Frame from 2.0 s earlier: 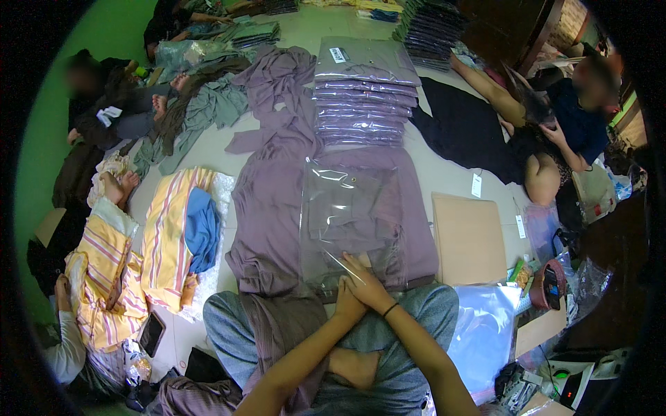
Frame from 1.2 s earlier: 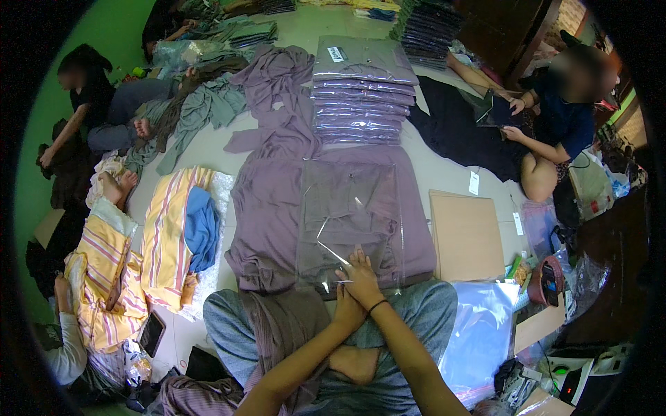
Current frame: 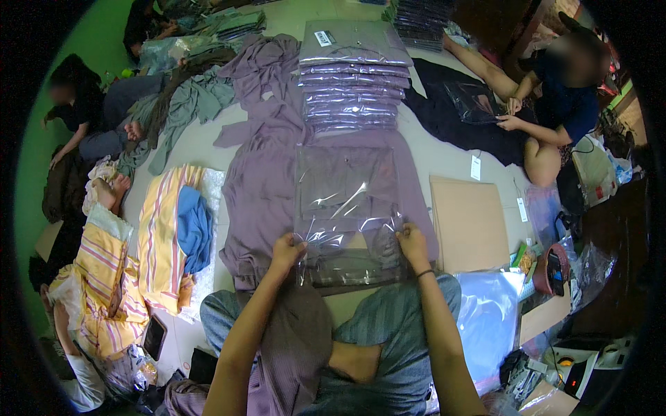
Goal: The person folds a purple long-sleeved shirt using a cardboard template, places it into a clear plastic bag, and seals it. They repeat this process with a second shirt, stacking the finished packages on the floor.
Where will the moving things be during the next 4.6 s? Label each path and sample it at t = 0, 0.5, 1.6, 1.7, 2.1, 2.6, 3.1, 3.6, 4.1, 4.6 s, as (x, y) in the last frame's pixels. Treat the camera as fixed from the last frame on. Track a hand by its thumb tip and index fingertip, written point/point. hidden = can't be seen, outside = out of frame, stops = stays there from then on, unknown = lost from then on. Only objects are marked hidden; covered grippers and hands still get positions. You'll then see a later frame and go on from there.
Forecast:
left hand: (307, 243)/(304, 238) (305, 245)/(293, 234) (306, 256)/(292, 242) (301, 254)/(294, 249) (294, 256)/(296, 256) (294, 259)/(298, 257) (293, 256)/(298, 256) (282, 251)/(279, 247) (285, 258)/(292, 251) (283, 231)/(279, 236)
right hand: (396, 232)/(405, 226) (399, 245)/(404, 243) (369, 263)/(374, 238) (366, 267)/(376, 235) (335, 269)/(334, 257) (302, 262)/(302, 258) (322, 267)/(322, 265) (507, 279)/(506, 276) (405, 251)/(399, 249) (400, 242)/(404, 242)

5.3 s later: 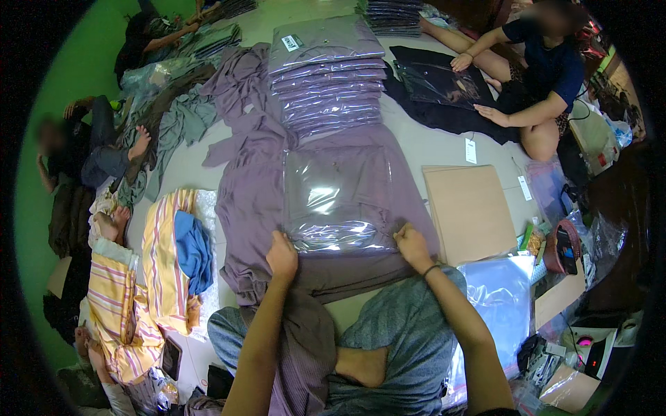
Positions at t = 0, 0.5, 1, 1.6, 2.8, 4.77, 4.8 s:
purple shirt in clear plastic bag: (337, 200) (337, 199) (337, 198) (338, 200) hidden (333, 239) (333, 239)
left hand: (286, 236)/(281, 239) (297, 243)/(289, 237) (310, 248)/(296, 226) unknown
right hand: (395, 235)/(401, 235) (337, 247)/(335, 239) (366, 257)/(362, 227) (375, 255)/(372, 237) (405, 221)/(409, 222) (343, 242)/(343, 218) (343, 242)/(343, 218)

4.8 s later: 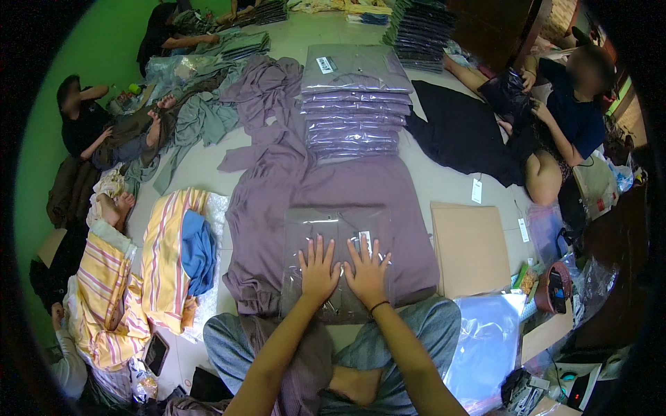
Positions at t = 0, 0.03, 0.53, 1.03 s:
left hand: (338, 266)/(331, 243) (338, 266)/(331, 242) (339, 265)/(332, 243) (322, 238)/(315, 218)
right hand: (348, 265)/(351, 242) (348, 265)/(351, 242) (347, 266)/(350, 243) (358, 232)/(367, 210)

